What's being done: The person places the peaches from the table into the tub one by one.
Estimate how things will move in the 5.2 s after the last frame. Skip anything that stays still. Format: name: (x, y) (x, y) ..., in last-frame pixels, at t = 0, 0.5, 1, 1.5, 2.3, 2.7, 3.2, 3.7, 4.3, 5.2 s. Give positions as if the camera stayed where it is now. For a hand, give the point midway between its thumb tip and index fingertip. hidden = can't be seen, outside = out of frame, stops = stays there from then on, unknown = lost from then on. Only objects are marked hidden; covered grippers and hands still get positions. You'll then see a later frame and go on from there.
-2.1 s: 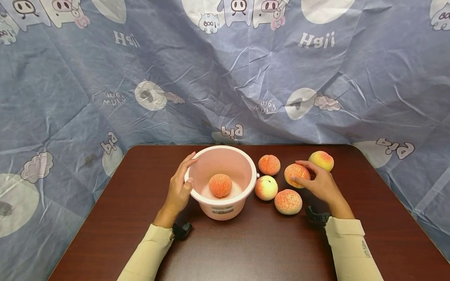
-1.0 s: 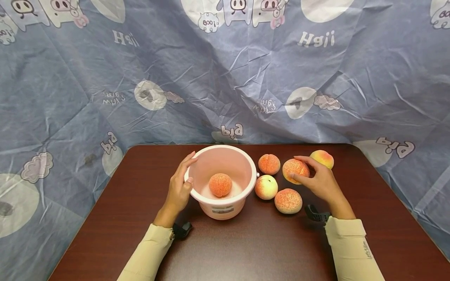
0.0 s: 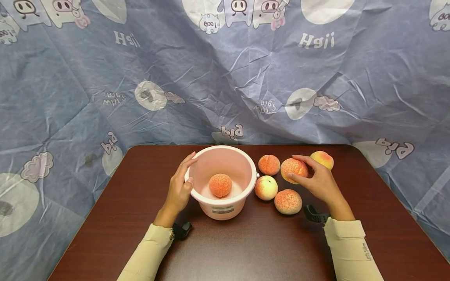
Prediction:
large speckled orange peach: (295, 171) (295, 170) (293, 168) (293, 167) (292, 166) (293, 165) (292, 165) (291, 164) stops

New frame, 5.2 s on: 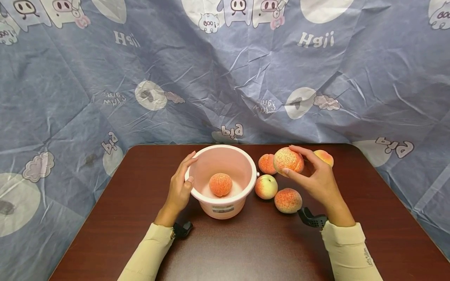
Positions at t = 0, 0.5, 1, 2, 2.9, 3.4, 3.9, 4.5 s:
large speckled orange peach: (289, 162) (283, 162) (280, 162) (270, 161) (260, 163) (254, 162) (248, 162) (238, 163)
right hand: (293, 160) (287, 160) (284, 161) (275, 161) (264, 163) (258, 162) (253, 163) (243, 163)

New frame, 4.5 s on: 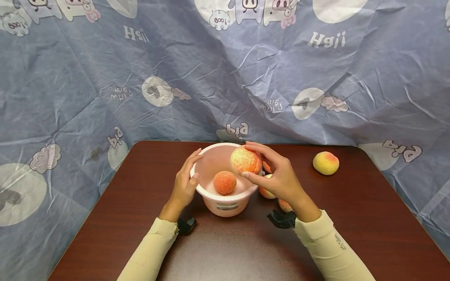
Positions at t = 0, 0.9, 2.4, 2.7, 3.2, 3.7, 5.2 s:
large speckled orange peach: (246, 162) (236, 161) (224, 165) (225, 168) (224, 170) (224, 173) (227, 179)
right hand: (251, 162) (240, 160) (226, 163) (226, 166) (224, 170) (224, 172) (221, 172)

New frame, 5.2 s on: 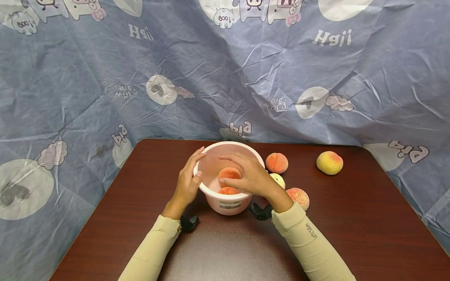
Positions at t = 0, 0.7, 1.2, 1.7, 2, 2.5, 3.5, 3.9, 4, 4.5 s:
right hand: (224, 171) (227, 166) (236, 161) (249, 164) (260, 161) (274, 163) (289, 163) (295, 162) (296, 163) (298, 166)

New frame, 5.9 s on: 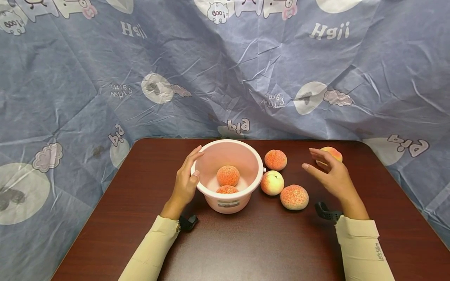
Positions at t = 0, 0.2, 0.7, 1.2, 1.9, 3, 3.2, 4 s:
right hand: (313, 158) (316, 157) (325, 155) (334, 154) (339, 154) (345, 149) (344, 148) (343, 152)

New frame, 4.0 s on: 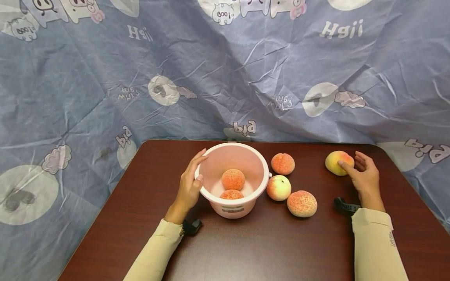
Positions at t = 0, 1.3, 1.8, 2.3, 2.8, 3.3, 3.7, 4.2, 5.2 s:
yellow peach with red blush: (340, 163) (340, 163) (340, 163) (339, 163) (339, 163) (338, 160) (337, 155) (330, 152) (313, 147)
right hand: (355, 156) (351, 158) (347, 158) (346, 158) (345, 159) (345, 156) (344, 153) (337, 149) (320, 145)

